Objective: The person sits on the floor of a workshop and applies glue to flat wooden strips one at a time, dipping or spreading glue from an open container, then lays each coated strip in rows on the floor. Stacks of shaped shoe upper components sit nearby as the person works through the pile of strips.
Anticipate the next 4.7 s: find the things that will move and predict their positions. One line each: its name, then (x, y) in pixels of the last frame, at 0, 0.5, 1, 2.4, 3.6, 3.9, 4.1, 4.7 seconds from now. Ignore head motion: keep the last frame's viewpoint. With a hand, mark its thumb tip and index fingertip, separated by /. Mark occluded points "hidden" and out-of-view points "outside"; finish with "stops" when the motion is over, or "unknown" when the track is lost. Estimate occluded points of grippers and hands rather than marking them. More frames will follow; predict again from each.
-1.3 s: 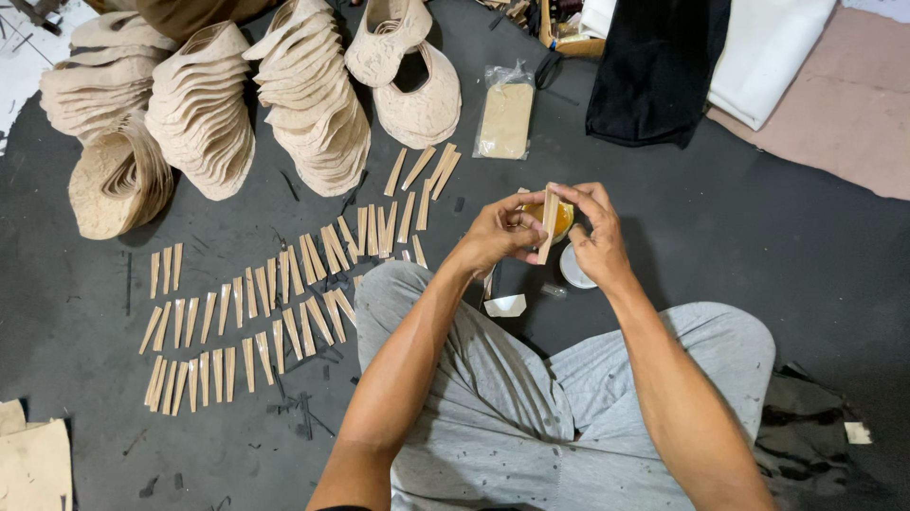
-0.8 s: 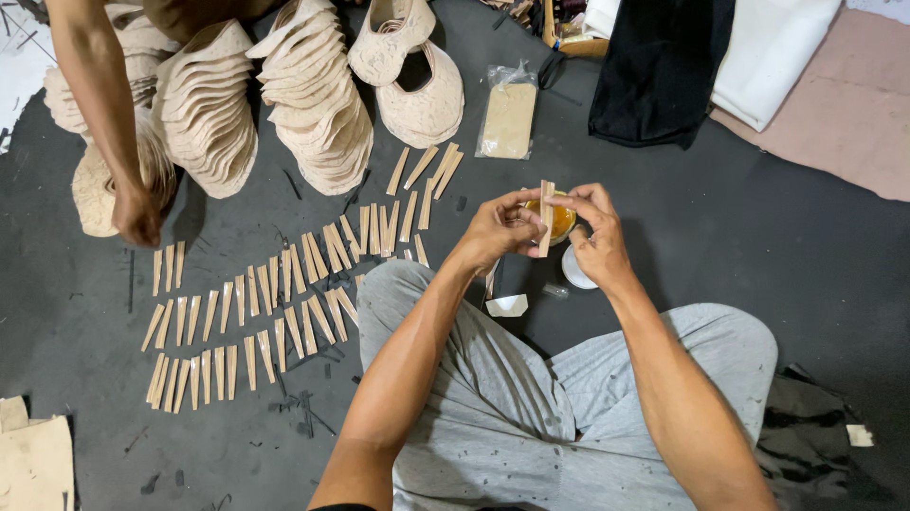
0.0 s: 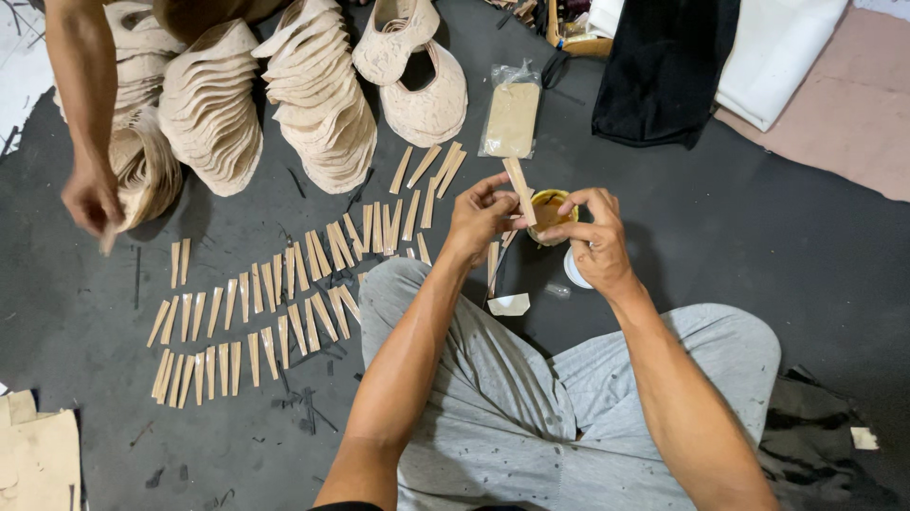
flat tapered wooden strip: (520, 192) (523, 191) (549, 224) (453, 148) (456, 189) stops
flat tapered wooden strip: hidden hidden hidden (516, 211) (501, 206) (505, 146) (504, 192) (487, 176)
left hand: (515, 197)/(512, 176) (518, 200)/(519, 177) (539, 222)/(553, 200) (467, 179)/(463, 170) (508, 202)/(490, 197) (504, 166)/(500, 151) (505, 204)/(500, 186) (501, 194)/(498, 186)
right hand: (576, 232)/(542, 225) (571, 230)/(536, 221) (595, 221)/(556, 194) (604, 221)/(585, 176) (593, 215)/(569, 177) (592, 219)/(572, 178) (587, 228)/(565, 188) (576, 231)/(551, 206)

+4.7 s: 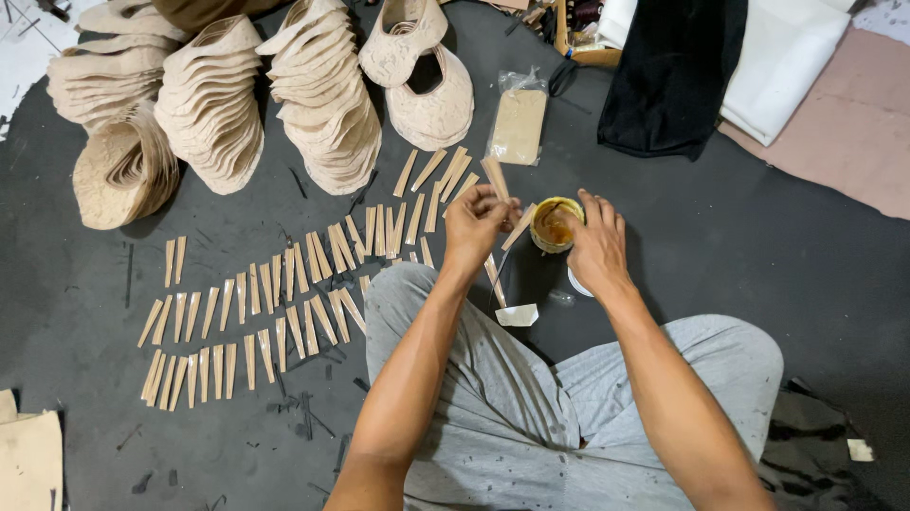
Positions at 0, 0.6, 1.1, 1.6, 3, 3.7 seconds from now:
flat tapered wooden strip: (498, 183) (534, 208) (561, 231) (534, 201) (504, 171) (471, 185)
left hand: (507, 200)/(504, 192) (524, 217)/(529, 198) (551, 240)/(556, 214) (522, 209)/(522, 184) (491, 164)/(494, 149) (471, 191)/(459, 182)
right hand: (580, 239)/(556, 214) (592, 242)/(567, 228) (589, 243)/(564, 199) (582, 244)/(553, 234) (588, 240)/(553, 225) (600, 235)/(569, 202)

